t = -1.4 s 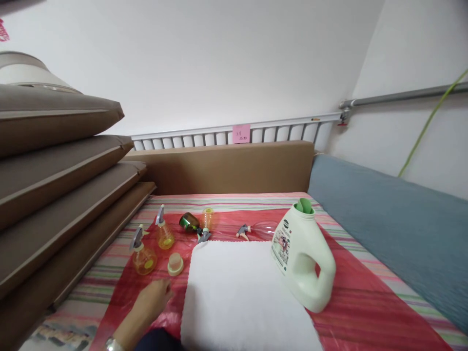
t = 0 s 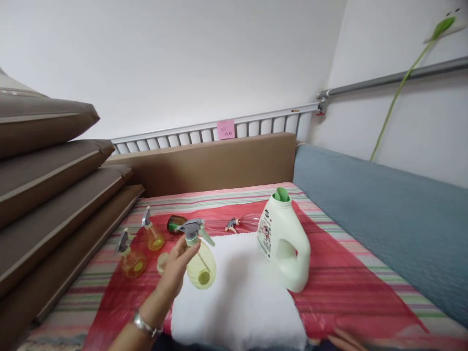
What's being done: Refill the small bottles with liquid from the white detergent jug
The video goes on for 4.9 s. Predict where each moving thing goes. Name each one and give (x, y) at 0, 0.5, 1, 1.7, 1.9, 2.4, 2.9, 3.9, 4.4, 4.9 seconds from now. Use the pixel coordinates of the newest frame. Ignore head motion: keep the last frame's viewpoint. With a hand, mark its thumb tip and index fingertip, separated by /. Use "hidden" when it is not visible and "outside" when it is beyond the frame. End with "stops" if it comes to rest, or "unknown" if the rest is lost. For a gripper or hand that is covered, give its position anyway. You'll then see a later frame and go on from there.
translucent yellow spray bottle: (201, 265) (221, 339) (227, 349) (232, 299) (229, 304) (243, 316) (271, 335) (203, 296) (210, 306) (213, 296)
grey and pale green trigger spray head with tube: (193, 231) (196, 278) (187, 300) (207, 259) (202, 261) (159, 252) (202, 238) (207, 240) stops
white detergent jug with green spout: (283, 240) (283, 240) (283, 240) (283, 240) (283, 240) (283, 240) (283, 240) (283, 240) (279, 238) (294, 255)
left hand: (199, 243)/(199, 234) (204, 313)/(212, 288) (199, 326)/(215, 299) (193, 288)/(202, 267) (194, 289)/(203, 271) (173, 259)/(173, 258) (208, 247)/(204, 247) (208, 308)/(195, 279) (213, 320)/(201, 287) (216, 311)/(205, 282)

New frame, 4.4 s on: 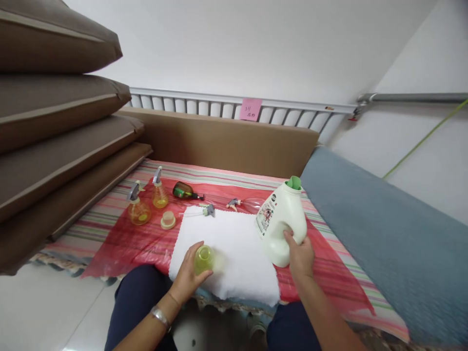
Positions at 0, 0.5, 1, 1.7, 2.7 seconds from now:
white detergent jug with green spout: (282, 222) (301, 236) (297, 265) (288, 256) (284, 252)
right hand: (286, 230)/(291, 233) (311, 223)/(320, 230) (292, 248)/(297, 242) (281, 250)/(282, 235) (275, 245)/(280, 237)

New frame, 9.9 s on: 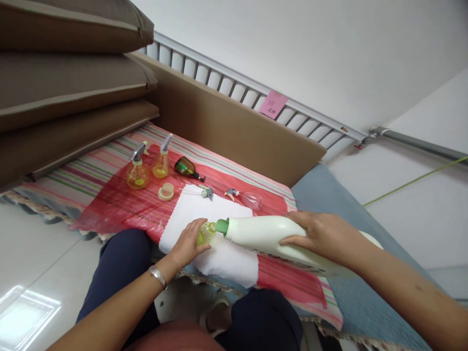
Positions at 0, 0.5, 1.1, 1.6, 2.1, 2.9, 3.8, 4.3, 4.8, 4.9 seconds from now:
translucent yellow spray bottle: (205, 234) (206, 234) (205, 233) (200, 225) (201, 205) (205, 204) (206, 210) (208, 209) stops
grey and pale green trigger spray head with tube: (208, 193) (208, 193) (208, 193) (208, 193) (208, 193) (208, 193) (208, 193) (207, 191) (250, 163) (252, 163)
white detergent jug with green spout: hidden hidden (284, 248) (286, 240) (305, 227) (288, 224) (264, 207) stops
left hand: (208, 245)/(209, 221) (208, 245)/(208, 222) (209, 244)/(209, 220) (206, 235)/(203, 212) (206, 206)/(199, 192) (209, 209)/(206, 192) (207, 221)/(207, 199) (209, 222)/(209, 200) (209, 218)/(208, 198) (210, 218)/(209, 198)

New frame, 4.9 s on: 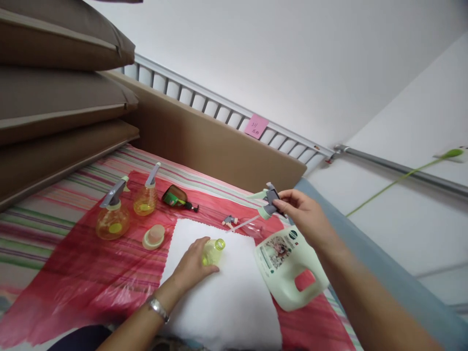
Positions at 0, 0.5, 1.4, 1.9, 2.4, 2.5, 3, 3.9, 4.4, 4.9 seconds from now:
grey and pale green trigger spray head with tube: (269, 202) (231, 227) (225, 232) (224, 235) (225, 235) (225, 235) (225, 236) (223, 238) (222, 237) (228, 240)
right hand: (272, 200)/(275, 199) (236, 228)/(238, 228) (224, 233)/(226, 233) (219, 246)/(217, 234) (216, 245)/(220, 234) (219, 244)/(219, 233) (217, 245)/(218, 233) (229, 240)/(219, 228) (222, 238)/(213, 227) (232, 225)/(227, 219)

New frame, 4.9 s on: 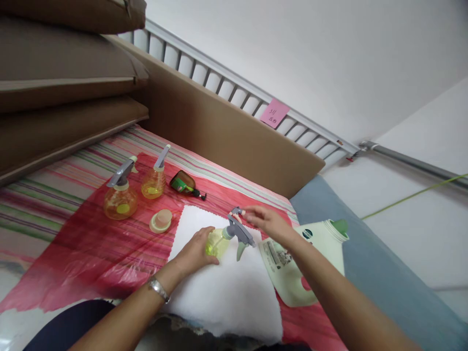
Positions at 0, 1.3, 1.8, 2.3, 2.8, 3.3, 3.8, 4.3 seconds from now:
translucent yellow spray bottle: (217, 243) (217, 244) (216, 244) (217, 244) (215, 244) (215, 245) (214, 245) (232, 220)
grey and pale green trigger spray head with tube: (238, 232) (232, 224) (234, 227) (235, 227) (233, 229) (233, 228) (232, 229) (264, 205)
left hand: (217, 263)/(217, 229) (217, 263)/(216, 228) (217, 264)/(216, 229) (217, 264)/(217, 229) (216, 263)/(216, 229) (216, 263)/(216, 229) (215, 268)/(214, 227) (208, 254)/(205, 221)
right hand: (244, 217)/(238, 211) (226, 238)/(226, 222) (226, 238)/(228, 223) (226, 237)/(227, 223) (223, 237)/(226, 225) (224, 236)/(226, 223) (210, 243)/(219, 227) (238, 213)/(244, 209)

